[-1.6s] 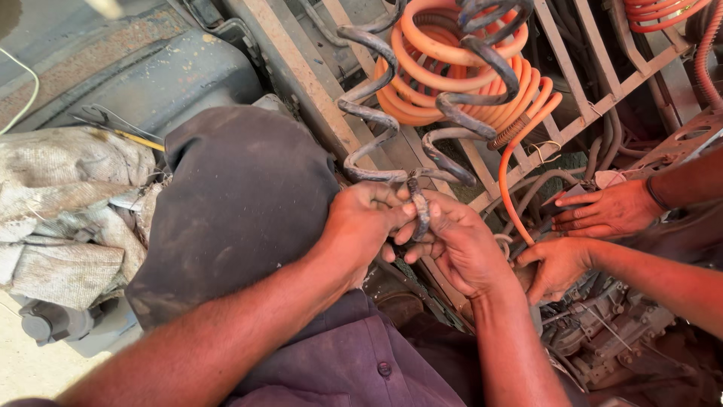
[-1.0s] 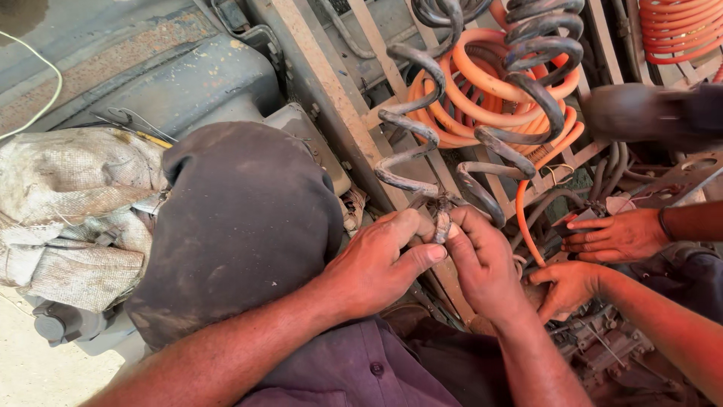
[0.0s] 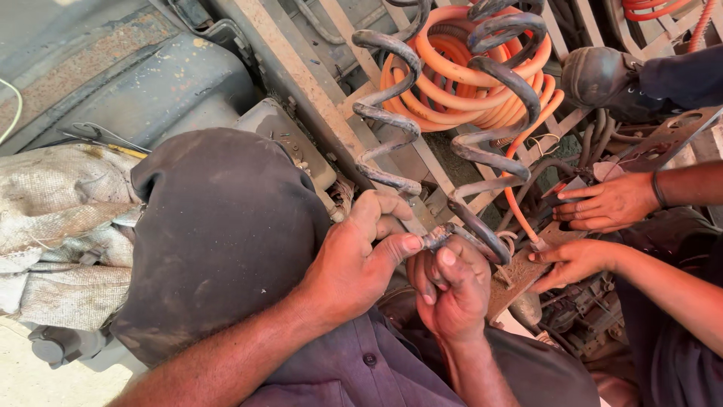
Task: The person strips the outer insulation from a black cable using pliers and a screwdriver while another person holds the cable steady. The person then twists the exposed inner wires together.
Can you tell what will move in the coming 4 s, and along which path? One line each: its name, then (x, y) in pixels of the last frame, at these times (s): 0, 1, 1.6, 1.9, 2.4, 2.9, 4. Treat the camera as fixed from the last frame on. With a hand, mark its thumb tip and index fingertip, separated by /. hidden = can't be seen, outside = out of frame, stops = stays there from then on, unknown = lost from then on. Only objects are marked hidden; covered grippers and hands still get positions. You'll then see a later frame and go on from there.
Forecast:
black coiled cable: (409, 130) (383, 105) (390, 88) (390, 107) (395, 110) (414, 96) (445, 73)
left hand: (412, 239)/(401, 215) (401, 227)/(383, 221) (407, 257)/(386, 255) (406, 265)/(394, 248) (399, 262)/(402, 251) (445, 232)/(443, 203) (449, 237)/(465, 196)
right hand: (451, 254)/(448, 280) (413, 270)/(424, 278) (502, 130)/(496, 120) (492, 134)/(489, 123) (434, 248)/(413, 224) (405, 228)/(411, 203) (446, 218)/(435, 181)

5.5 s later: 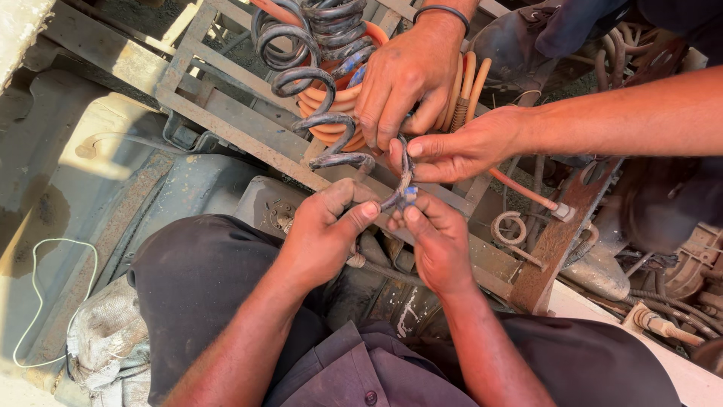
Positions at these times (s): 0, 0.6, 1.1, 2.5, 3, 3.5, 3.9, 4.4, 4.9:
black coiled cable: (328, 119) (321, 109) (321, 115) (325, 111) (334, 109) (351, 111) (365, 108) (373, 105) (355, 99)
left hand: (375, 208)/(378, 211) (389, 216)/(381, 214) (372, 199)/(374, 214) (367, 200)/(353, 192) (375, 215)/(379, 208) (390, 223)/(387, 212) (415, 207)/(398, 200) (426, 195)/(412, 181) (394, 181)/(384, 181)
right hand: (412, 212)/(399, 214) (412, 222)/(400, 215) (372, 224)/(362, 215) (396, 257)/(388, 249) (392, 252)/(398, 240) (405, 207)/(391, 205) (421, 195)/(407, 192) (393, 203)/(387, 190) (386, 215)/(390, 200)

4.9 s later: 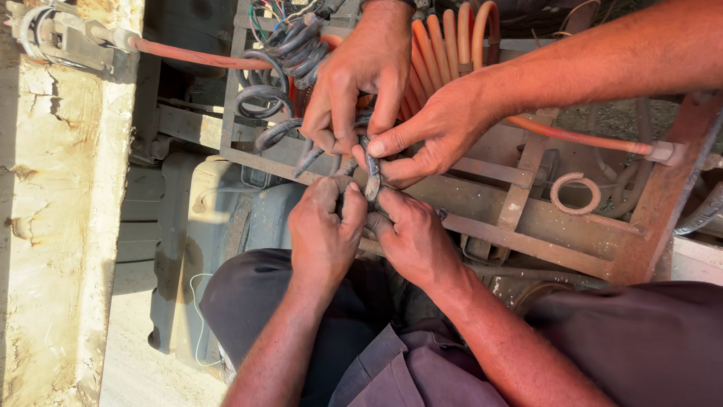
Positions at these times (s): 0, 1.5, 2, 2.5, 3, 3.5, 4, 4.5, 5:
black coiled cable: (288, 122) (268, 134) (268, 119) (266, 122) (270, 116) (277, 126) (271, 130) stops
left hand: (354, 185)/(350, 186) (332, 202)/(329, 176) (357, 188)/(353, 173) (355, 209)/(358, 198) (337, 211)/(346, 192) (357, 201)/(353, 173) (368, 188)/(361, 179) (387, 212)/(389, 216) (343, 249)/(349, 213)
right hand: (370, 217)/(370, 200) (363, 215)/(365, 199) (377, 218)/(376, 189) (373, 186)/(363, 170) (379, 181)/(366, 180) (367, 188)/(357, 187) (372, 202)/(366, 184) (380, 207)/(381, 183) (375, 187)/(373, 170)

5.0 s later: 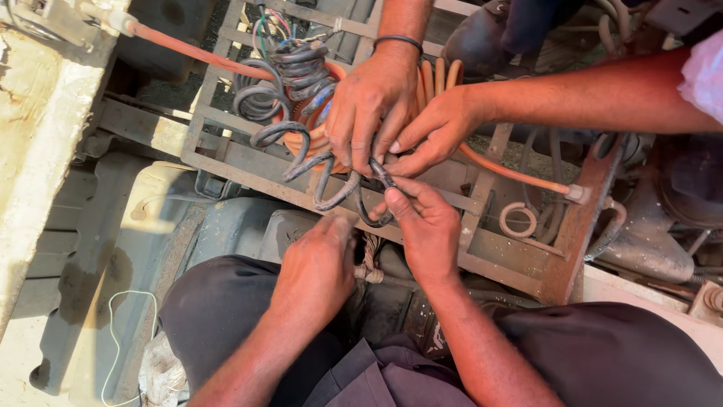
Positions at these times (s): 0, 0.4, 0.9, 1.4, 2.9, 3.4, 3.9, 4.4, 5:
black coiled cable: (299, 131) (297, 126) (308, 118) (299, 119) (290, 125) stops
left hand: (347, 251)/(357, 218) (380, 220)/(382, 193) (383, 225)/(386, 191) (392, 205)/(385, 192) (384, 193)/(366, 187) (376, 195)/(362, 187) (368, 191)/(356, 182) (371, 196)/(365, 187) (361, 178)/(344, 183)
right hand: (389, 194)/(384, 181) (385, 196)/(386, 185) (403, 192)/(399, 195) (391, 201)/(398, 195) (378, 195)/(370, 179) (369, 197)/(364, 179) (368, 193)/(362, 171) (361, 204)/(369, 182) (375, 192)/(358, 167)

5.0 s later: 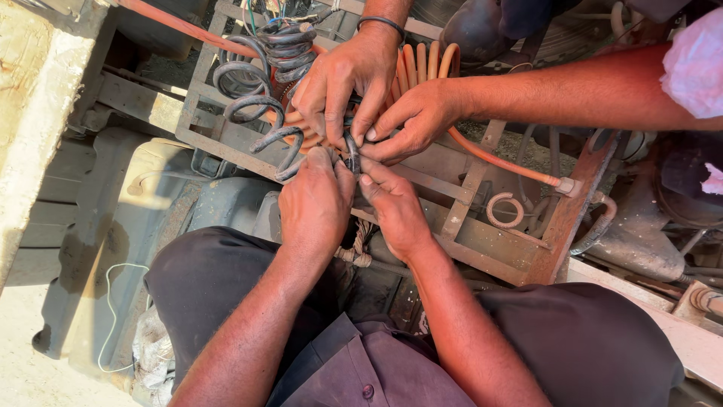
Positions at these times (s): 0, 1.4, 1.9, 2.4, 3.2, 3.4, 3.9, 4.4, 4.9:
black coiled cable: (275, 110) (288, 110) (287, 96) (291, 105) (292, 97) (285, 106) (293, 116) (299, 98) (302, 95)
left hand: (346, 164)/(329, 169) (350, 164)/(355, 178) (375, 195)/(362, 160) (359, 162)/(357, 173) (375, 190)/(364, 166) (361, 185)/(360, 173) (343, 177)/(363, 181) (385, 199)/(378, 179) (351, 161)/(351, 135)
right hand: (358, 178)/(343, 154) (380, 174)/(363, 156) (402, 183)/(402, 176) (402, 182)/(390, 176) (338, 286)/(336, 279) (372, 244)/(374, 231) (384, 215)/(379, 200) (393, 151)/(393, 141) outside

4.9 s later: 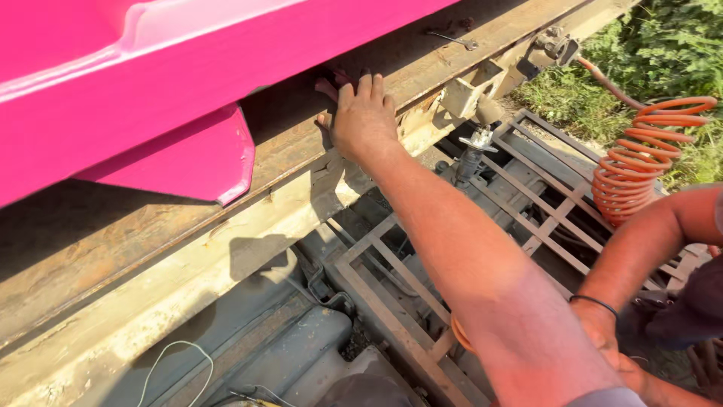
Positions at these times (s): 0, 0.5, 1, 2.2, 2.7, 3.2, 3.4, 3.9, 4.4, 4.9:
black coiled cable: (470, 281) (475, 281) (474, 289) (488, 303) (493, 305) (477, 302) (485, 306) (471, 315) (474, 314) (497, 317)
pink-handled pliers: (333, 81) (567, 322) outside outside outside outside outside outside outside outside
left hand: (506, 355)/(506, 332) (534, 389)/(536, 377) (520, 375)/(521, 354) (529, 400)/(528, 381) outside/(533, 393) (518, 394)/(512, 384) outside/(523, 375) outside outside/(492, 398) (506, 369)/(508, 374)
right hand: (322, 117)/(348, 86) outside/(543, 365) outside outside outside outside outside outside outside outside

